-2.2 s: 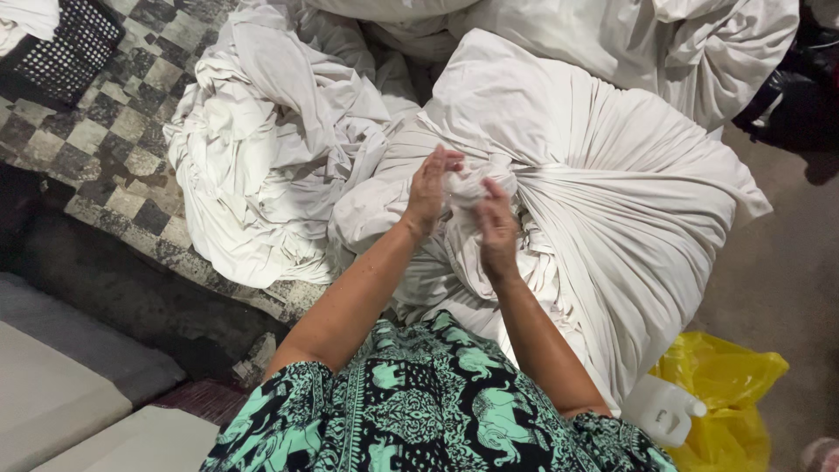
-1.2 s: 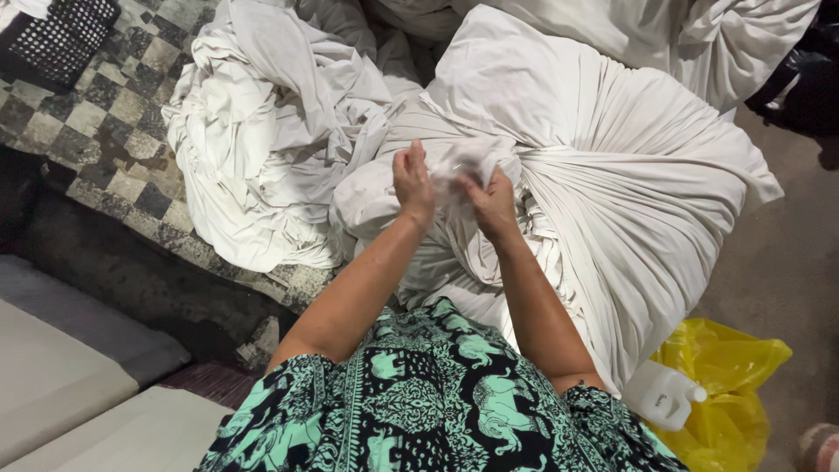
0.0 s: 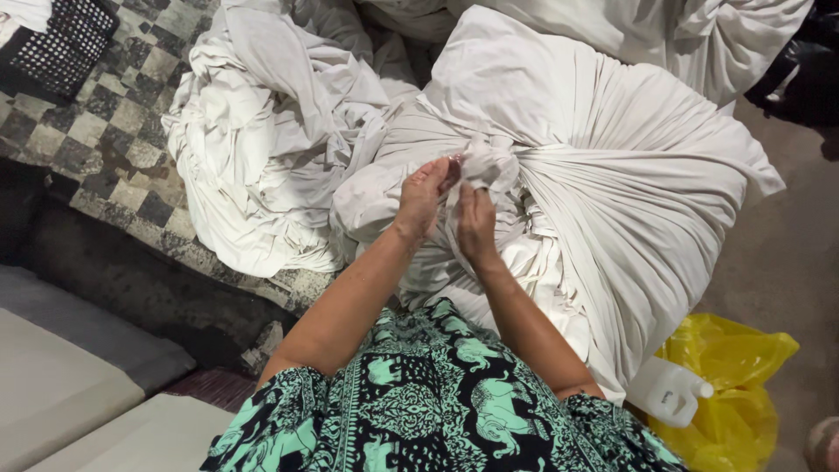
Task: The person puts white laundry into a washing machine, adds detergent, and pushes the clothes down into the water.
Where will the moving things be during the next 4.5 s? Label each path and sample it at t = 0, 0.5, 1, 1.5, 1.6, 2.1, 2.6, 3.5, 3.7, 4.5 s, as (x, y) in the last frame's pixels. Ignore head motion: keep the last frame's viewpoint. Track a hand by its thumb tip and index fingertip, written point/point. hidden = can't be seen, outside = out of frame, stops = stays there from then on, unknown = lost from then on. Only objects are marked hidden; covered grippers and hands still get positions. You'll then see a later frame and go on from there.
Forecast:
small clear plastic bag: (477, 168) (464, 179) (474, 180) (484, 176) (484, 177) (470, 185) (487, 174) (472, 178) (464, 186) (454, 191)
left hand: (443, 161)/(456, 159) (436, 157)/(447, 157) (461, 178)/(474, 177) (443, 165)/(451, 158) (436, 156)/(447, 148) (431, 162)/(453, 159) (404, 142)/(439, 144) (416, 149)/(411, 138) (448, 169)/(411, 155) (430, 167)/(411, 180)
right hand: (467, 184)/(458, 199) (449, 210)/(457, 173) (499, 152)/(474, 160) (457, 191)/(462, 176) (456, 200)/(459, 179) (452, 202)/(445, 188) (483, 175)/(475, 162) (479, 190)/(470, 169) (458, 198)/(450, 196) (441, 205)/(442, 193)

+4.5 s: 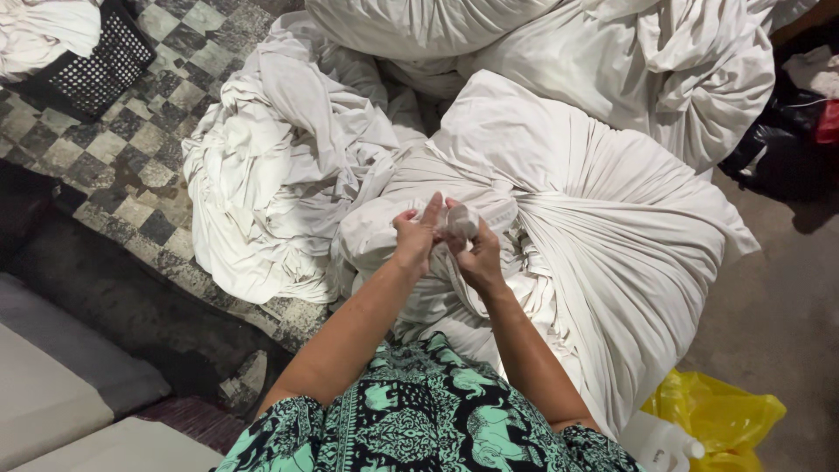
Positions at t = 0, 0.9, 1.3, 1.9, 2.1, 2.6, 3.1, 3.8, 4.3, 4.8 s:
small clear plastic bag: (456, 223) (480, 219) (443, 211) (447, 208) (458, 212) (481, 213) (442, 213) (347, 256) (72, 349) outside
left hand: (435, 201)/(416, 213) (408, 182)/(419, 190) (427, 184)/(445, 188) (420, 183)/(448, 186) (427, 185)/(457, 190) (445, 203)/(449, 207) (424, 186)/(436, 195) (328, 248)/(339, 248) (34, 374)/(54, 353) outside
right hand: (445, 233)/(447, 222) (501, 210)/(509, 205) (434, 227)/(429, 220) (440, 236)/(436, 230) (466, 229)/(464, 219) (513, 202)/(514, 190) (445, 241)/(452, 206) (366, 256)/(358, 248) (76, 340)/(72, 331) outside

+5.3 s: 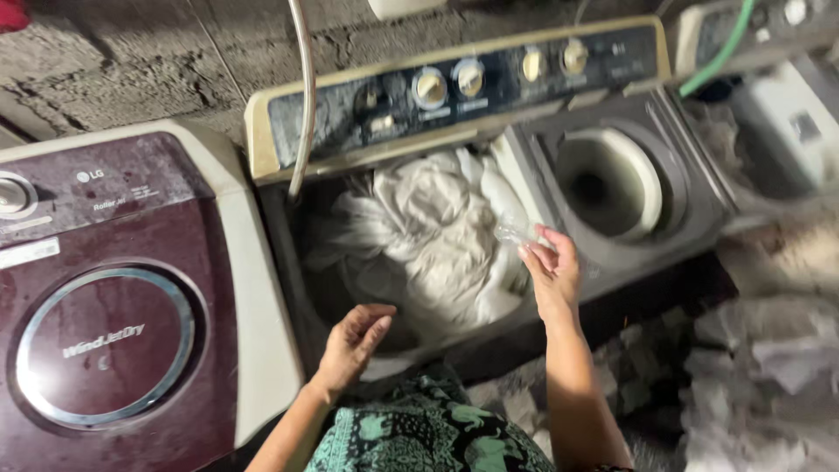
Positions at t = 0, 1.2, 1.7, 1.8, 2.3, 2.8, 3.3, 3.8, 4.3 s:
cream-white sheet: outside outside outside outside outside outside outside outside (8, 420)
left hand: (388, 325)/(392, 314) (411, 264)/(407, 254) (415, 290)/(410, 280) (409, 304)/(403, 291) (370, 328)/(353, 303) (182, 436)/(82, 467) outside outside outside
right hand: (524, 250)/(542, 230) outside (396, 230)/(382, 213) (397, 247)/(384, 229) (419, 278)/(412, 258) (210, 372)/(180, 357) outside outside outside/(12, 358)

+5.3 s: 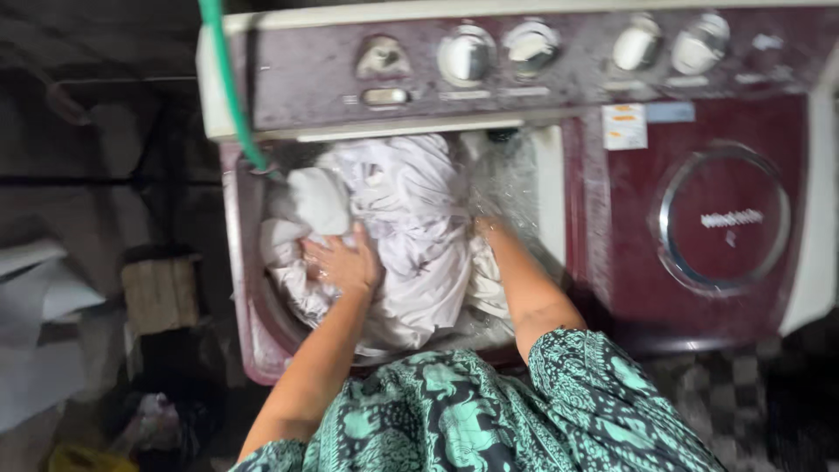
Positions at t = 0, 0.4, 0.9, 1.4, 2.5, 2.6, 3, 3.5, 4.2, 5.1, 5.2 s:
pale lavender-white sheet: (413, 236) (390, 243) (383, 246) (422, 242) (405, 254) (402, 258) (387, 249) (399, 270) (426, 278) (439, 252) (429, 251)
cream-white sheet: (488, 269) (484, 282) (488, 259) (503, 283) (491, 257) (491, 257) (491, 257) (491, 257) (491, 257) (416, 161) (407, 167)
left hand: (363, 230)/(320, 233) (362, 221)/(334, 222) (350, 231)/(319, 215) (431, 231)/(412, 188) (387, 233)/(351, 199) (385, 229)/(355, 198) (362, 227)/(351, 214) (391, 314)/(355, 243) (425, 296)/(422, 250) (412, 219)/(396, 169) (407, 217)/(391, 168)
right hand: (464, 217)/(477, 201) (456, 284)/(486, 229) (423, 271)/(440, 230) (464, 251)/(474, 239) (390, 203)/(402, 164) (388, 207)/(399, 166) (374, 183)/(412, 139) (440, 266)/(453, 240) (435, 212)/(482, 194) (431, 266)/(449, 214) (422, 302)/(429, 234)

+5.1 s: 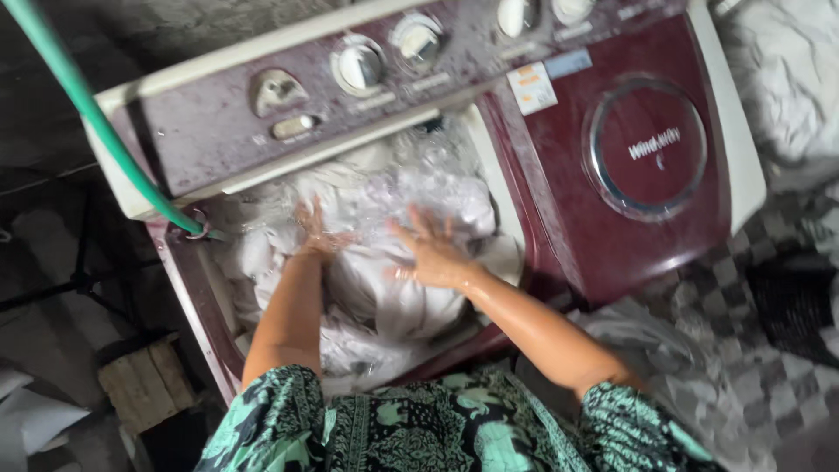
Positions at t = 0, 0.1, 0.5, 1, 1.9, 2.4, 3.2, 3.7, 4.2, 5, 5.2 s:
pale lavender-white sheet: (400, 256) (390, 259) (388, 258) (394, 255) (384, 272) (387, 259) (384, 248) (408, 233) (416, 238) (399, 253) (399, 246)
cream-white sheet: (347, 177) (341, 185) (308, 199) (308, 199) (308, 199) (303, 209) (305, 199) (305, 234) (320, 213) (302, 212) (302, 212)
left hand: (363, 233)/(332, 190) (357, 233)/(327, 191) (370, 318)/(314, 256) (364, 287)/(310, 250) (376, 308)/(305, 280) (376, 314)/(350, 308) (305, 219)/(269, 205) (363, 293)/(330, 274) (356, 251)/(331, 230) (356, 301)/(292, 305) (361, 270)/(310, 298)
right hand: (391, 273)/(393, 218) (393, 311)/(379, 243) (385, 294)/(372, 257) (382, 277)/(385, 238) (367, 185)/(381, 140) (317, 195)/(325, 156) (369, 280)/(422, 250) (385, 230)/(414, 217) (410, 256)/(425, 239) (380, 176)/(411, 127) (390, 177)/(412, 136)

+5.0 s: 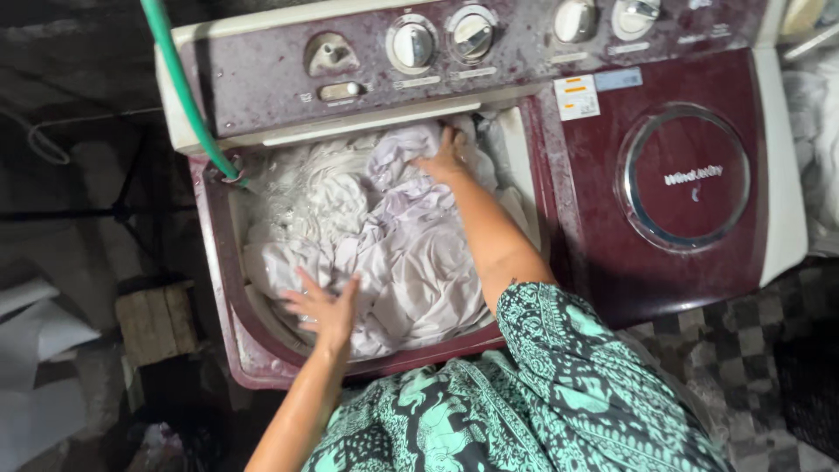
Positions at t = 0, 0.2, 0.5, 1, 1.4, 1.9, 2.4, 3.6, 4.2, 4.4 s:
pale lavender-white sheet: (413, 236) (414, 230) (404, 242) (395, 254) (405, 249) (405, 222) (407, 239) (407, 243) (428, 260) (435, 267)
cream-white sheet: (328, 194) (328, 194) (328, 194) (328, 194) (328, 194) (328, 194) (328, 194) (351, 166) (341, 196) (349, 194)
left hand: (362, 272)/(301, 263) (373, 244)/(320, 262) (359, 231)/(340, 223) (347, 277)/(321, 225) (374, 289)/(339, 212) (368, 263)/(342, 194) (391, 308)/(376, 268) (324, 165)/(295, 165) (376, 235)/(365, 236) (388, 249)/(363, 224)
right hand: (409, 159)/(449, 119) (418, 162)/(447, 128) (420, 216)/(433, 188) (373, 248)/(411, 196) (392, 214)/(418, 162) (397, 264)/(403, 224) (426, 94)/(437, 93) (408, 245)/(455, 231) (412, 215)/(430, 209) (425, 220)/(434, 215)

